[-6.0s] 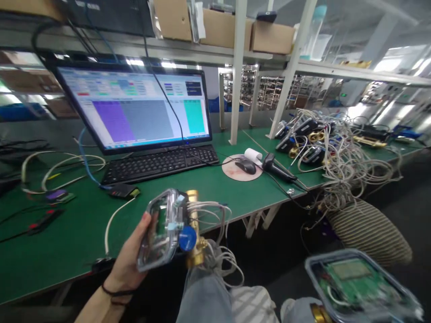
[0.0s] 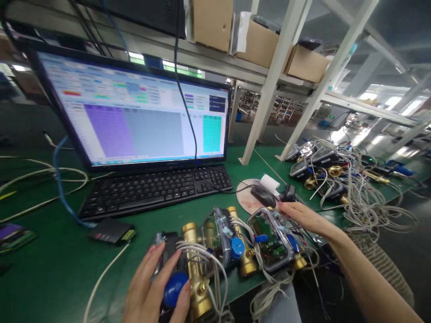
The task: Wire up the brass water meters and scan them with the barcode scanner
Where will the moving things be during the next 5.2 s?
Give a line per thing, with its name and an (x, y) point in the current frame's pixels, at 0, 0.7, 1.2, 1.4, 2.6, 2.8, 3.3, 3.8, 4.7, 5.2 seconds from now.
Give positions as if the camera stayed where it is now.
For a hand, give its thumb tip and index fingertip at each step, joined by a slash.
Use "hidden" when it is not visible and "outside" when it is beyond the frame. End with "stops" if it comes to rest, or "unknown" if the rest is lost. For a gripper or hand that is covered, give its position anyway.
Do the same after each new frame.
brass water meter with dark blue cap: (176, 274) (194, 285) (190, 276) stops
brass water meter with light blue cap: (230, 240) (230, 240) (232, 240) (235, 249) stops
brass water meter with green circuit board: (277, 240) (280, 235) (286, 240) (282, 235) (282, 235) (280, 236) (281, 236) (283, 238) (281, 231) (282, 232)
left hand: (181, 283)/(180, 253) (231, 240)/(227, 220) (241, 212)/(232, 212) (273, 228)/(261, 204) (289, 248)/(271, 212) (290, 248)/(269, 211) (289, 248)/(268, 210) (291, 249)/(274, 211) (282, 237)/(269, 203) unknown
right hand: (279, 207)/(277, 219) (268, 214)/(264, 209) (299, 247)/(292, 230) (290, 250)/(286, 232) (290, 249)/(287, 233) (284, 252)/(283, 237) (286, 250)/(283, 236) (294, 266)/(295, 261) (293, 258)/(289, 257) (293, 257)/(288, 256)

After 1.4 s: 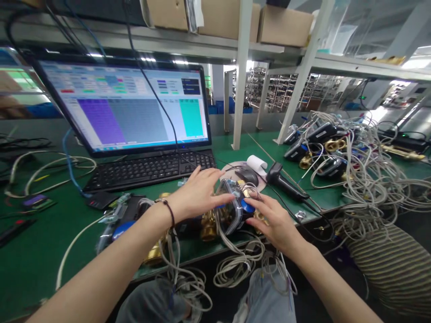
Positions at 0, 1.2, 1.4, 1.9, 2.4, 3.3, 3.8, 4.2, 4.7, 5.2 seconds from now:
left hand: (229, 196)/(225, 176) (241, 214)/(238, 185) (241, 214)/(236, 184) (241, 214)/(235, 183) (241, 214)/(239, 183) (239, 205)/(238, 177) unknown
right hand: (250, 220)/(245, 200) (249, 218)/(244, 201) (243, 221)/(240, 205) (244, 219)/(240, 204) (252, 235)/(247, 227) (250, 226)/(244, 224) (250, 225)/(245, 224) (248, 230)/(243, 227) (247, 229)/(243, 225) (250, 226)/(245, 225)

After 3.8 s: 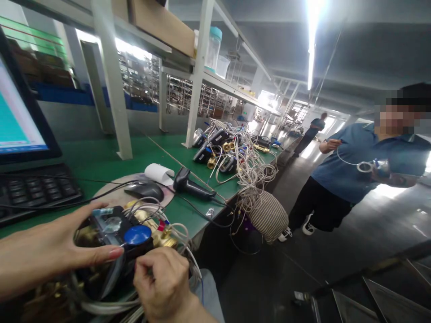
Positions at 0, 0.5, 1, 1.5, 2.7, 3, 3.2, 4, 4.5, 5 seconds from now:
right hand: (144, 265)/(136, 269) (141, 274)/(131, 276) (139, 274)/(130, 274) (143, 268)/(132, 271) (137, 270)/(137, 268) (137, 268)/(134, 271) (138, 268)/(135, 270) (136, 269)/(135, 268) (136, 275)/(135, 269) (138, 273)/(131, 280)

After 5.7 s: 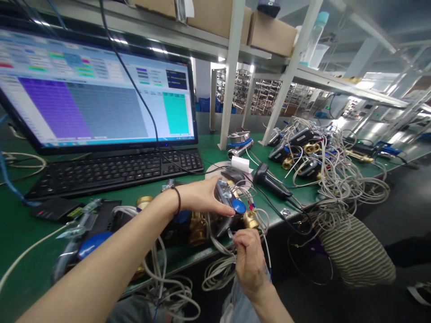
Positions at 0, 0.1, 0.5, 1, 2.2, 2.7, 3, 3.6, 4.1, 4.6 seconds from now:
brass water meter with light blue cap: (185, 222) (185, 222) (185, 222) (185, 222) (179, 209) (177, 209) (177, 208) (181, 211) stops
left hand: (234, 215)/(226, 183) (234, 214)/(226, 182) (234, 213)/(226, 181) (234, 214)/(227, 181) (163, 219)/(179, 185) (161, 218)/(180, 187) (165, 221)/(180, 187) (167, 219)/(179, 185) (164, 225)/(178, 187) (165, 223)/(177, 187)
right hand: (240, 244)/(233, 246) (245, 247)/(238, 249) (298, 208)/(302, 208) (291, 208)/(297, 206) (180, 227)/(169, 211) (171, 229)/(169, 208) (173, 228)/(172, 207) (186, 235)/(181, 222) (177, 243)/(170, 241) (177, 239)/(172, 242)

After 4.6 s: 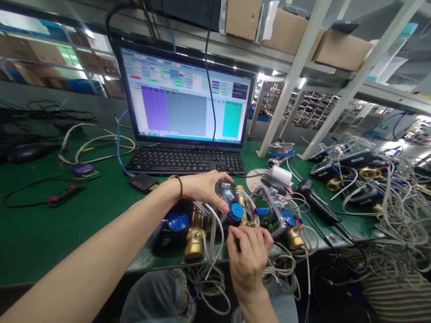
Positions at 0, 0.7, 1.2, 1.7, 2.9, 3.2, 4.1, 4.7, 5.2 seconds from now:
left hand: (226, 213)/(232, 184) (227, 213)/(232, 184) (228, 217)/(230, 186) (227, 215)/(230, 185) (229, 217)/(231, 185) (228, 217)/(231, 185) (228, 216)/(231, 185) (231, 216)/(232, 185) (235, 219)/(232, 184)
right hand: (235, 230)/(231, 231) (234, 234)/(232, 231) (235, 234)/(231, 234) (237, 234)/(231, 235) (233, 234)/(231, 234) (234, 235)/(232, 235) (233, 232)/(232, 231) (231, 233)/(231, 233) (232, 262)/(226, 266)

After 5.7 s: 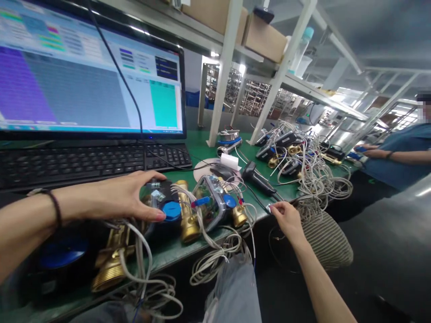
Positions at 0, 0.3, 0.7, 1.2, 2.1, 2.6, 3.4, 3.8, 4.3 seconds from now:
brass water meter with dark blue cap: (74, 251) (74, 251) (62, 265) (58, 262) (66, 265) (71, 263) (69, 263) stops
left hand: (164, 212)/(166, 182) (140, 197)/(138, 164) (79, 220)/(106, 206) (76, 215)/(86, 214) (70, 218)/(82, 216) (74, 216)/(83, 217) (72, 215)/(82, 217) (70, 217)/(78, 219) (67, 218)/(79, 218)
right hand: (275, 202)/(278, 207) (277, 208)/(281, 205) (59, 300)/(26, 275) (65, 285)/(13, 272) (53, 313)/(33, 314) (46, 312)/(30, 317) (41, 320)/(33, 316) (47, 311)/(42, 309) (40, 321)/(44, 308)

